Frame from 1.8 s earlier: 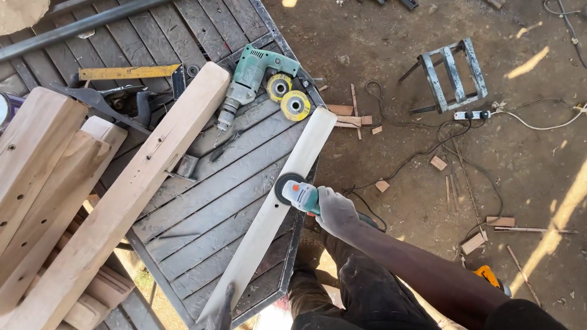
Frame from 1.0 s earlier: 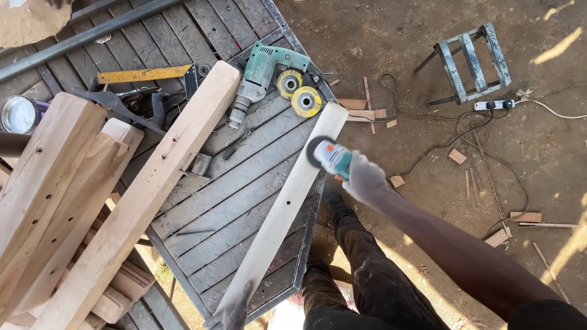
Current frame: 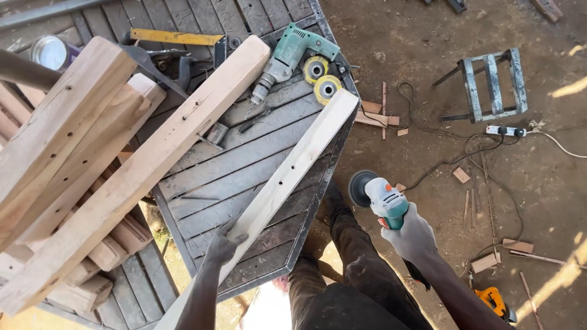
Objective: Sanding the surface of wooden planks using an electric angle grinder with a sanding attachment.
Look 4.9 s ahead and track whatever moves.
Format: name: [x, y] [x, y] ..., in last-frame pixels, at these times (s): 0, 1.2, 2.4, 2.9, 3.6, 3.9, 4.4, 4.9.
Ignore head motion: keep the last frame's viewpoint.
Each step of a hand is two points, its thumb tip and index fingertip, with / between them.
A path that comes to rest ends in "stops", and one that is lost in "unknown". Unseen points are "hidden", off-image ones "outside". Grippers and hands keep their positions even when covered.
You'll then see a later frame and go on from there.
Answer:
teal and silver angle grinder: [393, 209] [325, 194] [328, 159] [289, 219] [371, 122] [336, 185] [235, 287] outside
pale whitish wooden plank with drilled holes: [256, 216] [272, 225] [267, 230] [262, 234] [260, 235] [266, 232] [245, 262] [226, 297]
left hand: [250, 240]/[241, 221] [260, 262]/[245, 239] [272, 258]/[236, 238] [243, 271]/[206, 298] [233, 277]/[201, 301] outside outside outside
right hand: [384, 232]/[401, 215] [325, 210]/[338, 198] [332, 182]/[341, 163] [302, 230]/[301, 214] [361, 147]/[385, 120] [331, 208]/[348, 182] [242, 312]/[245, 286] outside/[188, 324]

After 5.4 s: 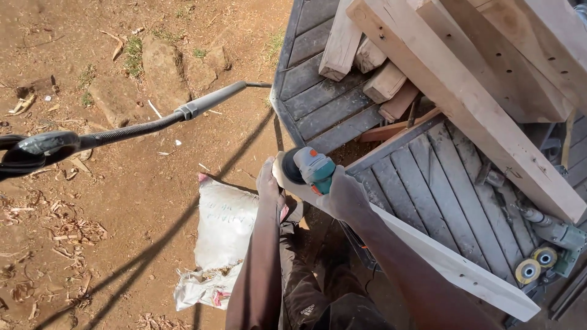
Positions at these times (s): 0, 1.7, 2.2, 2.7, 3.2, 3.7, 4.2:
teal and silver angle grinder: [320, 173] outside outside outside outside [492, 320] [465, 302]
pale whitish wooden plank with drilled holes: [394, 235] hidden [396, 251] [409, 252] [411, 256] [414, 246] [425, 230]
right hand: [322, 198]/[333, 179] outside outside unknown

